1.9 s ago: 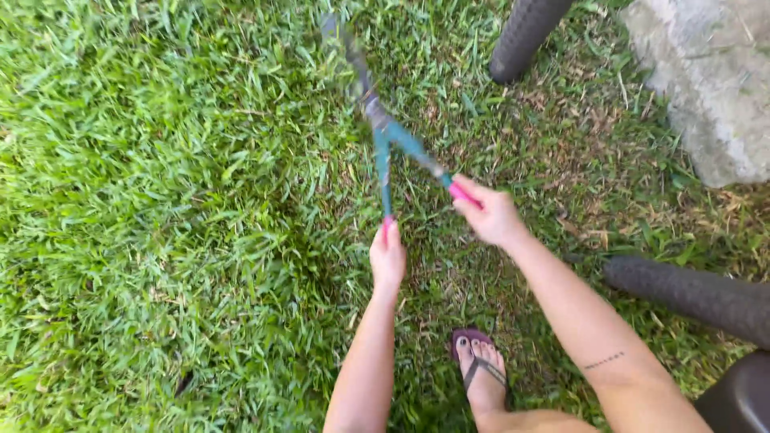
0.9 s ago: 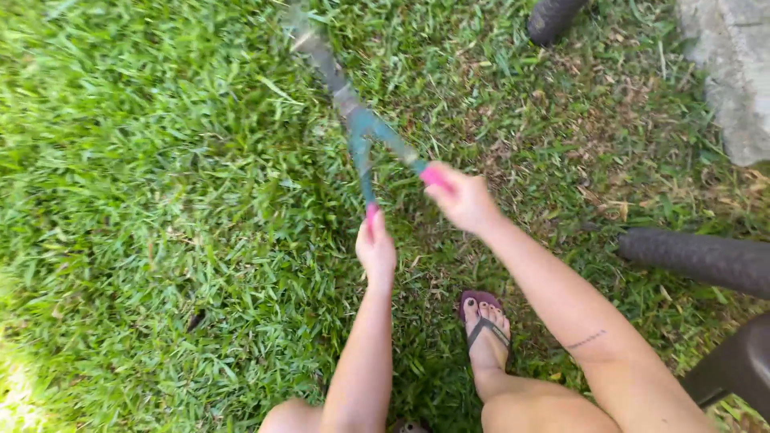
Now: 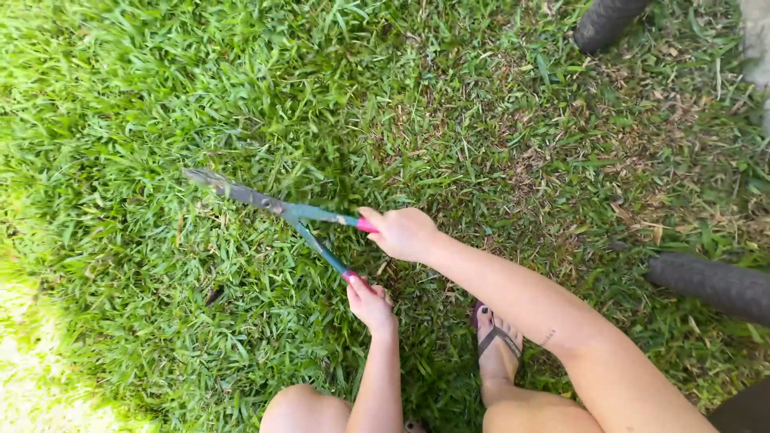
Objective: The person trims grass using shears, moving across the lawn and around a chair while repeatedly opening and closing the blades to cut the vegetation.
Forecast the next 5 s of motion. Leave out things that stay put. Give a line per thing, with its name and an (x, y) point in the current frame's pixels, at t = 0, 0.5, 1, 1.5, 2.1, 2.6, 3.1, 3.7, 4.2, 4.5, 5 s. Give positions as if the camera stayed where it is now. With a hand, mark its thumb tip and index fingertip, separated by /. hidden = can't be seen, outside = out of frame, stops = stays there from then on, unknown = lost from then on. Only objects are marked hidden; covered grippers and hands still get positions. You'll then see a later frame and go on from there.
teal hedge shears with pink grips: (276, 207) (388, 122) (378, 78) (364, 75) (351, 37) (354, 46) (405, 35) (245, 206) (561, 90) (481, 76) (293, 111)
left hand: (351, 276)/(365, 279) (377, 229)/(375, 234) (356, 177)/(356, 187) (368, 174)/(369, 184) (336, 137)/(337, 151) (363, 142)/(364, 157) (398, 133)/(395, 140) (335, 264)/(352, 264) (521, 195)/(516, 187) (470, 175)/(473, 170) (389, 198)/(408, 186)
right hand: (372, 235)/(361, 210) (471, 187)/(477, 179) (462, 123)/(469, 120) (427, 145)/(430, 148) (426, 97)/(431, 90) (408, 119)/(412, 113) (448, 122)/(452, 115) (339, 220)/(334, 211) (603, 205)/(617, 175) (552, 156)/(551, 142) (372, 195)/(352, 163)

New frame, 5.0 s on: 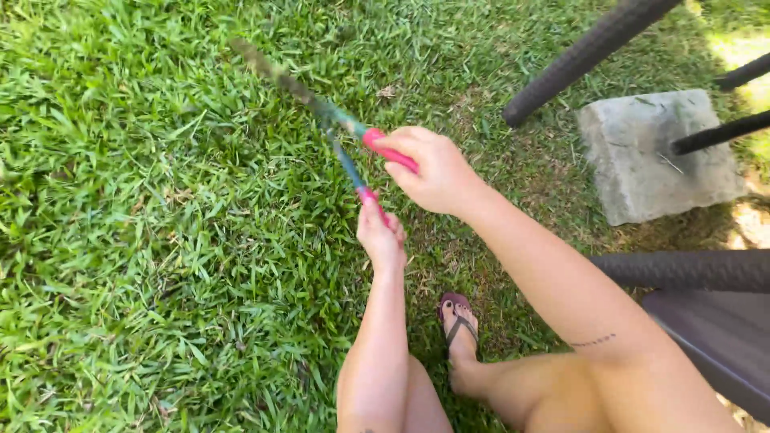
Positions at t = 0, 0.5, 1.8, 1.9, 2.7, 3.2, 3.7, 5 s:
teal hedge shears with pink grips: (315, 105) (519, 121) (549, 158) (555, 171) (429, 156) (412, 170) (468, 104) (325, 172)
left hand: (367, 199)/(381, 194) (491, 225)/(509, 204) (500, 239)/(476, 214) (482, 231)/(463, 214) (374, 220)/(361, 206) (352, 217)/(341, 204) (334, 224)/(322, 211) (293, 239)/(279, 226)
right hand: (390, 168)/(377, 142) (588, 153)/(575, 149) (574, 231)/(586, 247) (575, 240)/(587, 256) (469, 229)/(478, 229) (411, 239)/(420, 242) (471, 164)/(476, 174) (355, 229)/(365, 228)

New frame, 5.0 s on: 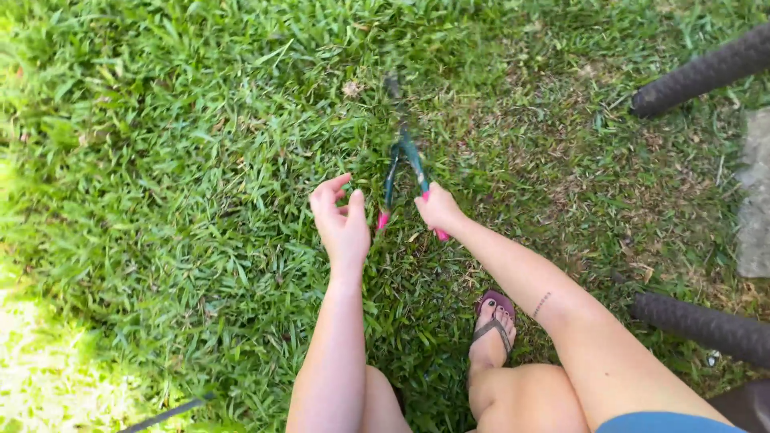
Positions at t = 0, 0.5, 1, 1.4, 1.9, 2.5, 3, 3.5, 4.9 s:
teal hedge shears with pink grips: (402, 130) (371, 90) (253, 217) (381, 101) (443, 127) (425, 96) (423, 99) (422, 66) (439, 94)
left hand: (358, 194)/(348, 177) (337, 194)/(323, 179) (320, 194)/(300, 177) (384, 202)/(370, 212) (420, 217)/(413, 237) (397, 177)/(388, 196) (408, 175)/(402, 196) (395, 143)/(385, 168) (397, 164)/(385, 182)
right hand: (418, 197)/(427, 199) (399, 171)/(410, 173) (340, 250)/(343, 237) (424, 202)/(428, 198) (506, 199)/(504, 198) (482, 165)/(478, 163) (457, 174)/(453, 173) (468, 139)/(464, 138) (498, 158)/(495, 151)

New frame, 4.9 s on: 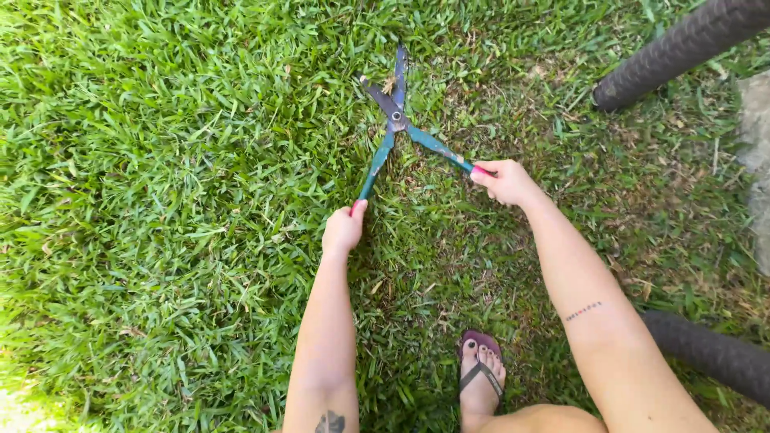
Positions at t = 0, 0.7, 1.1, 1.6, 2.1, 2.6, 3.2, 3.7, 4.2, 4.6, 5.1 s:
teal hedge shears with pink grips: (396, 118) (380, 104) (456, 82) (289, 166) (374, 115) (418, 85) (410, 88) (414, 153) (413, 137) (408, 113) (403, 107)
left hand: (364, 200)/(357, 218) (380, 194)/(381, 218) (426, 186)/(416, 187) (342, 275)/(351, 273) (388, 223)/(391, 230) (373, 176)/(365, 182) (389, 185)/(380, 193) (361, 239)/(352, 243) (397, 228)/(391, 239) (374, 201)/(365, 212) (373, 193)/(367, 205)
right hand: (473, 178)/(471, 169) (432, 186)/(436, 181) (483, 174)/(484, 166) (360, 213)/(361, 209) (447, 192)/(446, 178) (483, 155)/(480, 146) (451, 174)/(450, 168) (481, 232)/(480, 218) (447, 219)/(454, 207) (459, 192)/(460, 179) (453, 183)/(450, 177)

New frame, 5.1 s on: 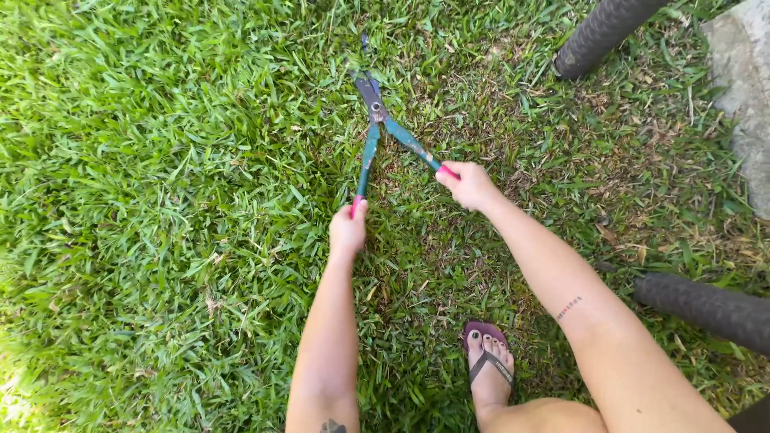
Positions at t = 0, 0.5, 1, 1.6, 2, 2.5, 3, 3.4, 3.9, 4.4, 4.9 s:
teal hedge shears with pink grips: (377, 109) (371, 106) (349, 195) (373, 146) (370, 148) (356, 99) (350, 130) (377, 131) (376, 123) (368, 93) (353, 72)
left hand: (363, 201)/(361, 212) (367, 195)/(364, 209) (358, 296)/(361, 304) (347, 241)/(342, 248) (374, 241)/(374, 255) (344, 191)/(340, 207) (360, 229)/(360, 243) (351, 222)/(344, 231) (370, 215)/(365, 223) (367, 186)/(364, 197) (348, 163)/(347, 176)
right hand: (439, 177)/(437, 172) (426, 180)/(428, 167) (439, 243)/(436, 231) (447, 212)/(444, 206) (427, 221)/(424, 211) (422, 166)/(421, 159) (415, 202)/(416, 201) (449, 196)/(449, 185) (433, 196)/(430, 188) (415, 172)/(420, 160) (409, 142)/(408, 142)

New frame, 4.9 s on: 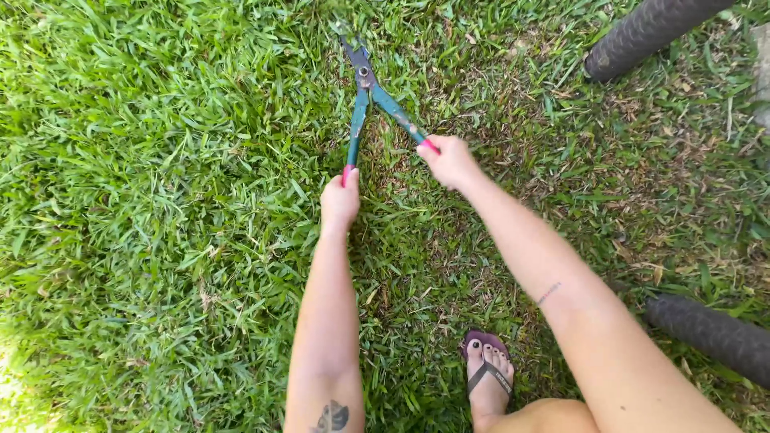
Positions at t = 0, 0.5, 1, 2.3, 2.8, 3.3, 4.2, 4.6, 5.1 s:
teal hedge shears with pink grips: (363, 73) (360, 68) (340, 102) (411, 217) (488, 147) (473, 147) (459, 115) (441, 96) (428, 69)
left hand: (354, 170)/(352, 182) (335, 164)/(330, 181) (353, 197)/(363, 216) (402, 335)/(405, 342) (422, 248)/(406, 251) (455, 262)/(444, 269) (436, 233)/(429, 241) (392, 209)/(385, 215) (411, 185)/(404, 197)
right hand: (420, 151)/(419, 150) (430, 137)/(428, 138) (398, 174)/(406, 169) (518, 294)/(511, 272) (564, 245)/(557, 226) (525, 253)/(524, 232) (510, 223)/(511, 206) (520, 189)/(516, 177) (474, 176)/(475, 163)

